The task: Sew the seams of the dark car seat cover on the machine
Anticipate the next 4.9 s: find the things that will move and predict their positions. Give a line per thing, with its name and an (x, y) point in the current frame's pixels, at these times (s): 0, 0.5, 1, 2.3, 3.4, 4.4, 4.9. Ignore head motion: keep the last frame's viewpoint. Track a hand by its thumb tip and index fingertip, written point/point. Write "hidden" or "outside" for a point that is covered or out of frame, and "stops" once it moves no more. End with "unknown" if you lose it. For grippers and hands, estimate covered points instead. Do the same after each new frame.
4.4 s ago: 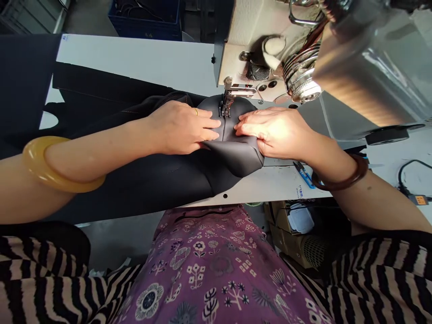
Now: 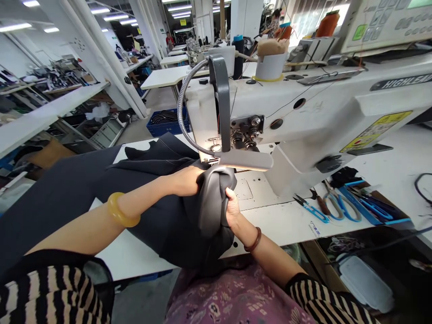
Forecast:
dark car seat cover: (172, 212) (169, 214) (169, 215) (178, 225) (180, 225) (182, 212) (182, 214)
right hand: (222, 190)/(214, 193) (224, 184)/(214, 191) (225, 183)/(213, 190) (251, 161)/(253, 160) (225, 192)/(227, 193) (223, 196)/(226, 190) (221, 202)/(228, 205)

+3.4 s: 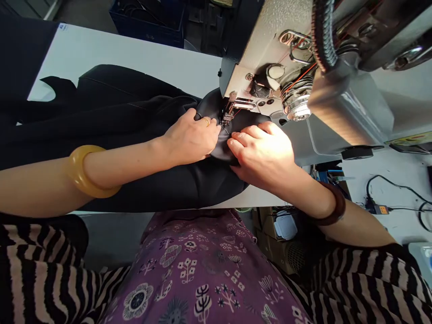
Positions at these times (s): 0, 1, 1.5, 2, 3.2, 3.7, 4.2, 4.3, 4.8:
dark car seat cover: (165, 178) (168, 162) (170, 166) (169, 161) (156, 173) (162, 180) (168, 172) (167, 170) (170, 180)
left hand: (208, 145)/(213, 133) (220, 129)/(210, 131) (225, 130)/(210, 129) (220, 127)/(212, 130) (225, 130)/(211, 132) (220, 141)/(215, 137) (215, 148)/(214, 141) (215, 149)/(214, 140) (219, 144)/(220, 134)
right hand: (234, 152)/(233, 153) (221, 153)/(226, 147) (220, 160)/(228, 166) (202, 162)/(206, 160) (212, 157)/(217, 142) (196, 193)/(201, 172) (228, 152)/(236, 156) (231, 154)/(237, 159) (238, 144)/(230, 146)

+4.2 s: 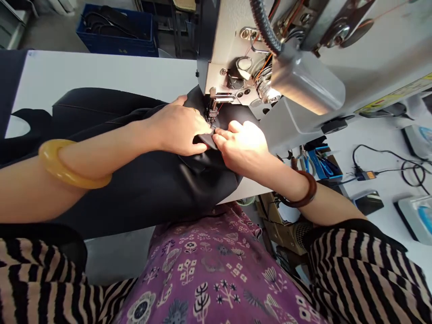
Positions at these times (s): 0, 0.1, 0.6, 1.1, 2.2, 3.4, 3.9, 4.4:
dark car seat cover: (165, 176) (165, 174) (169, 183) (157, 170) (176, 191) (175, 197) (175, 192) (176, 193)
left hand: (206, 145)/(204, 139) (206, 146)/(204, 139) (210, 141)/(208, 132) (164, 115)/(169, 108) (196, 125)/(193, 135) (184, 146)/(184, 136) unknown
right hand: (219, 146)/(226, 147) (222, 148)/(228, 150) (227, 138)/(220, 141) (218, 145)/(212, 133) (225, 136)/(213, 128) (221, 149)/(214, 134) (221, 146)/(208, 137) (223, 138)/(216, 133)

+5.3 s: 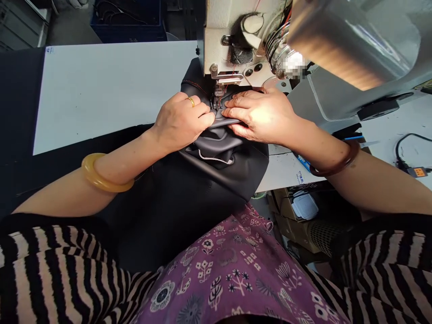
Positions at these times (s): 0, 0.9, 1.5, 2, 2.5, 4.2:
dark car seat cover: (182, 189) (179, 186) (178, 185) (184, 187) (182, 189) (190, 179)
left hand: (209, 117)/(205, 123) (205, 112)/(208, 118) (211, 128)/(210, 121) (216, 121)/(213, 115) (202, 125)/(206, 110) (172, 205)/(174, 211)
right hand: (228, 126)/(224, 117) (226, 122)/(223, 117) (225, 126)/(216, 128) (237, 111)/(224, 116) (237, 116)/(225, 112) (212, 240)/(210, 232)

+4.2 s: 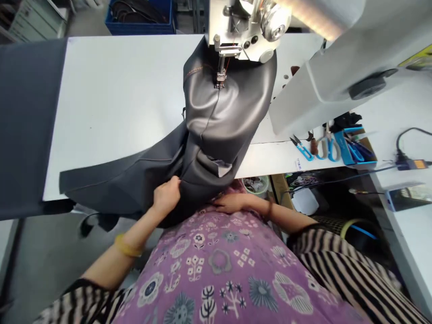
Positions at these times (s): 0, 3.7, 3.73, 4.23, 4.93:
left hand: (174, 181)/(176, 187) (224, 108)/(217, 114) (224, 108)/(216, 114) (222, 105)/(216, 112) (216, 112)/(222, 109)
right hand: (210, 210)/(208, 205) (228, 116)/(219, 101) (228, 112)/(219, 99) (228, 83)/(217, 87) (225, 121)/(224, 117)

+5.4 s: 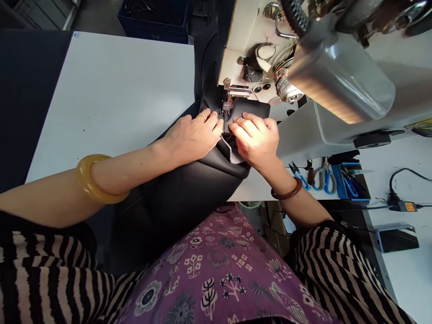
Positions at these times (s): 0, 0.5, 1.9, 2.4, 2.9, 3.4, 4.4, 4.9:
dark car seat cover: (189, 184) (189, 192) (184, 178) (183, 178) (186, 177) (187, 175) (182, 183) (165, 187)
left hand: (219, 136)/(223, 127) (225, 161)/(212, 147) (216, 141)/(209, 127) (216, 139)/(208, 127) (216, 139)/(210, 126) (215, 139)/(207, 128) (217, 141)/(215, 125) (212, 214)/(221, 198)
right hand: (231, 131)/(225, 132) (224, 130)/(223, 130) (236, 119)/(229, 119) (237, 119)/(231, 120) (237, 118)/(231, 119) (237, 120)/(232, 120) (238, 120)/(233, 121) (237, 117)/(231, 116)

